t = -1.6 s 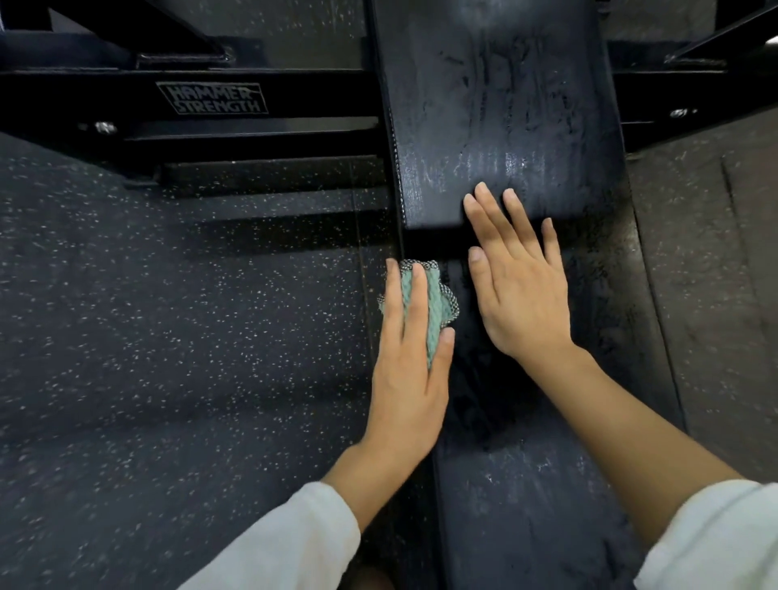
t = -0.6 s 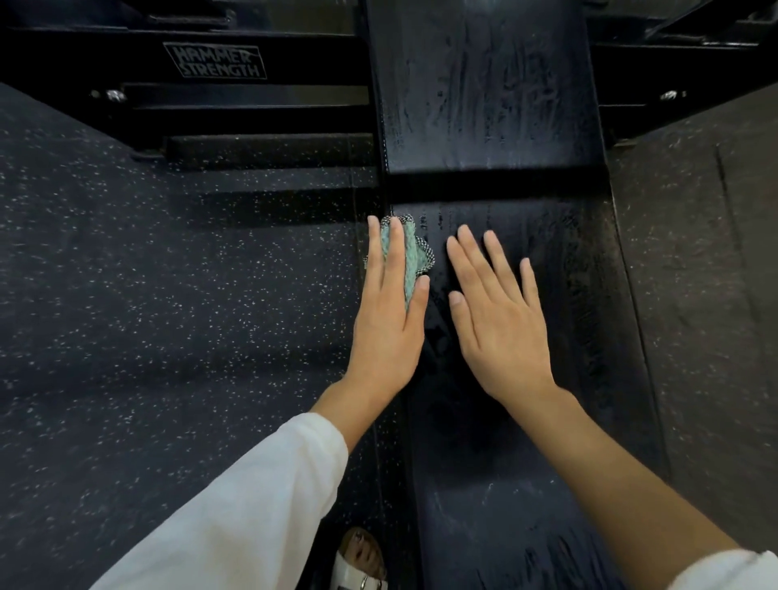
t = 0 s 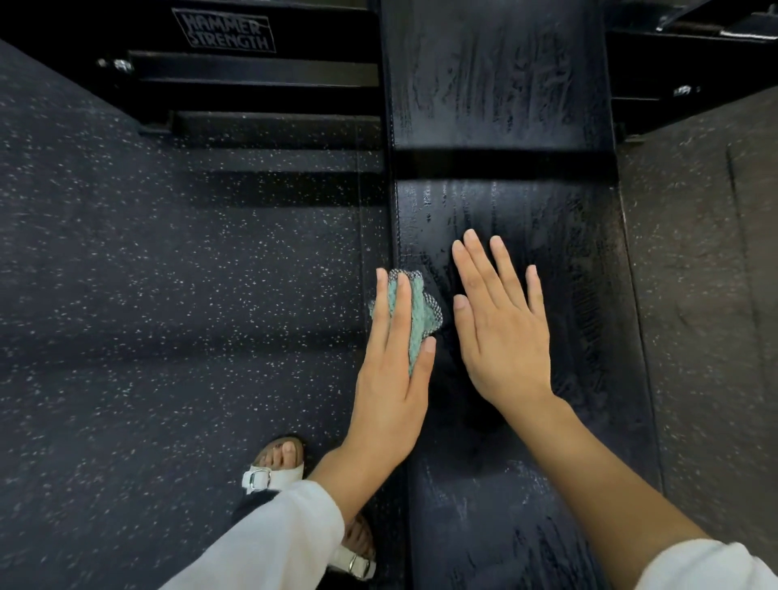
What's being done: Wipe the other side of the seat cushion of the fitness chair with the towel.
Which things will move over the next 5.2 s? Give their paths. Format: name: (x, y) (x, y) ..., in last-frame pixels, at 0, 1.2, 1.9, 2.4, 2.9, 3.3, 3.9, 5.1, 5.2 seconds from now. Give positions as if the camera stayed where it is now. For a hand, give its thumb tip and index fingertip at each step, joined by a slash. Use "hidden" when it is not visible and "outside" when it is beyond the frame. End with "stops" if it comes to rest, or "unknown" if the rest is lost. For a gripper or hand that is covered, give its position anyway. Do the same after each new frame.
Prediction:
green towel: (413, 314) (410, 277) (408, 226) (410, 285) (417, 391) (417, 445) (415, 412) stops
left hand: (435, 335)/(407, 268) (426, 293)/(397, 235) (422, 240)/(393, 185) (425, 302)/(397, 244) (433, 412)/(403, 347) (435, 464)/(405, 400) (431, 430)/(400, 369) (430, 426)/(399, 366) (431, 432)/(400, 373)
right hand: (465, 292)/(464, 243) (467, 289)/(467, 240) (466, 288)/(464, 240) (466, 289)/(463, 240) (455, 319)/(461, 265) (469, 459)/(462, 398) (474, 460)/(463, 401) stops

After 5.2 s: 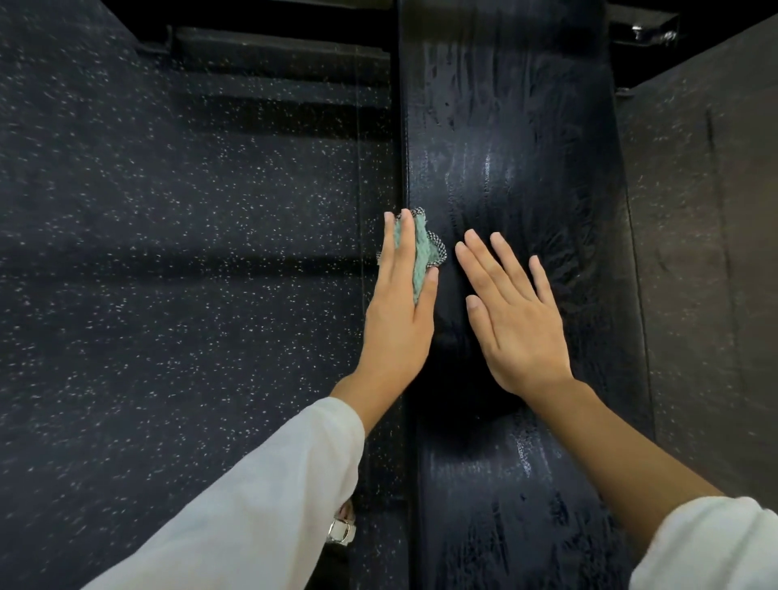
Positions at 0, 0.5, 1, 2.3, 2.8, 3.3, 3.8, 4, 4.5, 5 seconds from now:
green towel: (419, 249) (422, 361) (424, 367) (427, 459) (425, 461) (425, 453) (433, 583) (428, 525) (425, 449) outside
left hand: (434, 264)/(406, 208) (443, 381)/(415, 317) (436, 380)/(405, 324) (443, 475)/(410, 418) (438, 474)/(402, 420) (434, 471)/(416, 411) outside/(419, 535) (445, 536)/(407, 482) (437, 470)/(405, 411) outside/(414, 564)
right hand: (475, 291)/(464, 242) (478, 289)/(466, 241) (475, 289)/(465, 239) (480, 439)/(474, 383) (481, 441)/(474, 384) (481, 442)/(473, 383) (481, 439)/(476, 383) (481, 440)/(475, 384) (479, 442)/(474, 386) (486, 588)/(480, 523)

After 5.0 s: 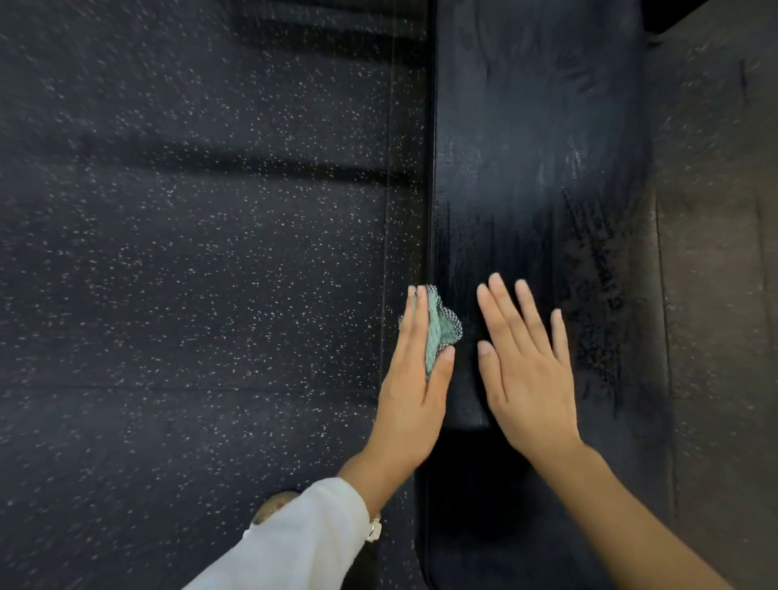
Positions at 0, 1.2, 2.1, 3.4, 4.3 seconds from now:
green towel: (436, 326) (437, 365) (435, 301) (437, 360) (433, 523)
left hand: (453, 343)/(425, 285) (448, 381)/(423, 323) (445, 322)/(416, 266) (443, 380)/(415, 323) (447, 546)/(416, 480)
right hand: (489, 336)/(487, 285) (489, 336)/(488, 285) (490, 338)/(489, 286) (491, 334)/(490, 284) (497, 488)/(493, 430)

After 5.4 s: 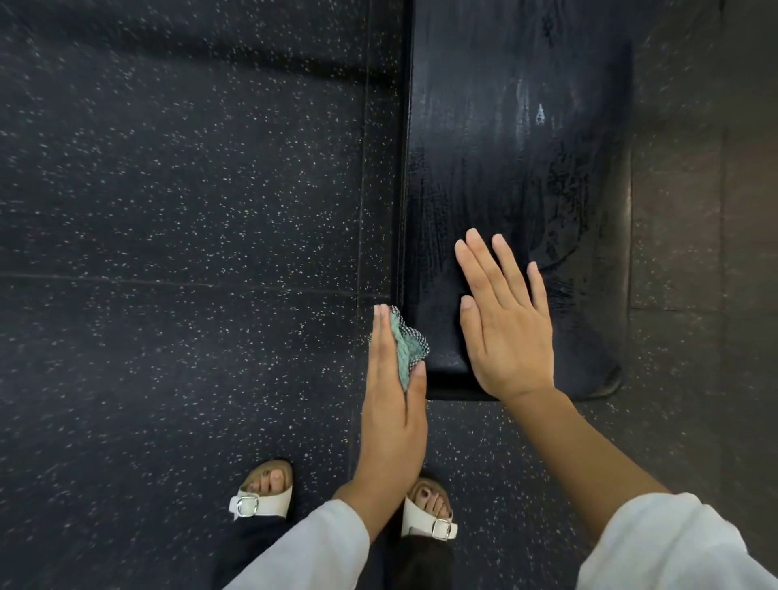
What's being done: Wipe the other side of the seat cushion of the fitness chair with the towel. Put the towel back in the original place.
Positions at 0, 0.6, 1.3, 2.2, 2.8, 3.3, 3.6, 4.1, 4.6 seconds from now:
green towel: (405, 344) (408, 256) (411, 352) (416, 337) (460, 392) hidden hidden hidden hidden
left hand: (419, 358)/(386, 304) (416, 271)/(388, 219) (422, 365)/(379, 323) (432, 352)/(395, 304) (493, 405)/(484, 358) unknown
right hand: (472, 292)/(467, 242) (472, 294)/(466, 241) (467, 299)/(463, 242) (469, 299)/(461, 246) (506, 364)/(484, 317) unknown

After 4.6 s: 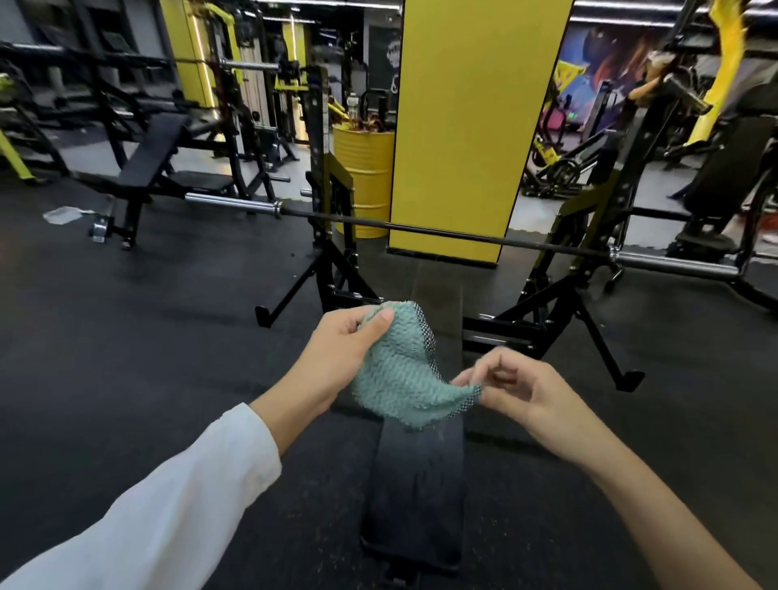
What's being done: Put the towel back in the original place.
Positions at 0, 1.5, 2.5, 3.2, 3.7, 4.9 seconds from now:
green towel: (405, 369) (27, 273) outside outside outside outside
left hand: (388, 311)/(408, 326) outside/(2, 266) outside outside outside outside
right hand: (473, 393)/(474, 388) (20, 203)/(28, 202) outside outside outside outside

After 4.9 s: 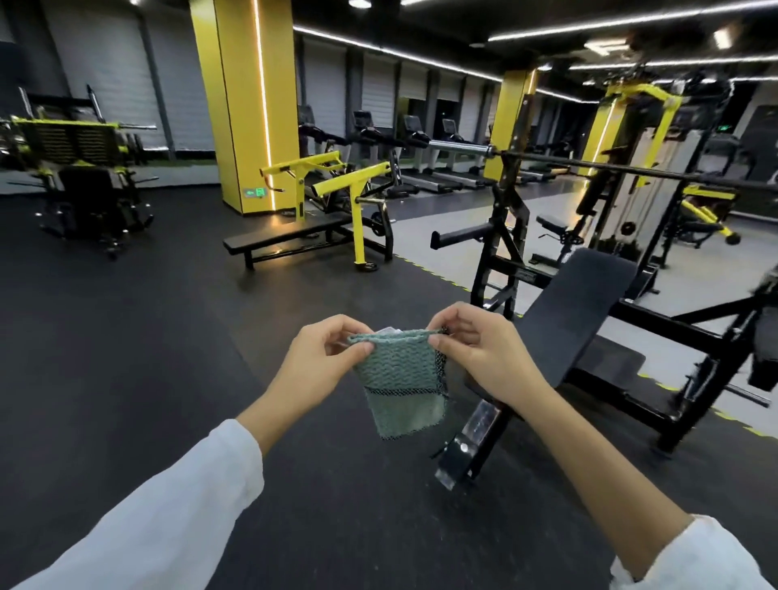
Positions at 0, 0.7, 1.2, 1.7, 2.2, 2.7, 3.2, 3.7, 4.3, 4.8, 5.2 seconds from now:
green towel: (402, 381) (353, 229) (355, 205) (350, 192) (349, 187) (373, 191) (384, 197) (379, 190) (379, 185) stops
left hand: (368, 346)/(374, 341) (345, 227)/(340, 221) (351, 198)/(353, 198) (331, 175)/(332, 179) (337, 173)/(341, 169) (364, 172)/(364, 177) (377, 181)/(377, 186) (377, 180)/(381, 178) (389, 175)/(387, 177) (383, 175)/(390, 168) (385, 179)/(390, 169)
right hand: (430, 339)/(430, 334) (358, 206)/(358, 204) (363, 185)/(368, 183) (378, 190)/(376, 189) (375, 179)/(372, 177) (400, 185)/(398, 186) (410, 189)/(404, 188) (394, 189)/(394, 187) (383, 177)/(382, 174) (383, 168)/(382, 166) (386, 173)/(389, 167)

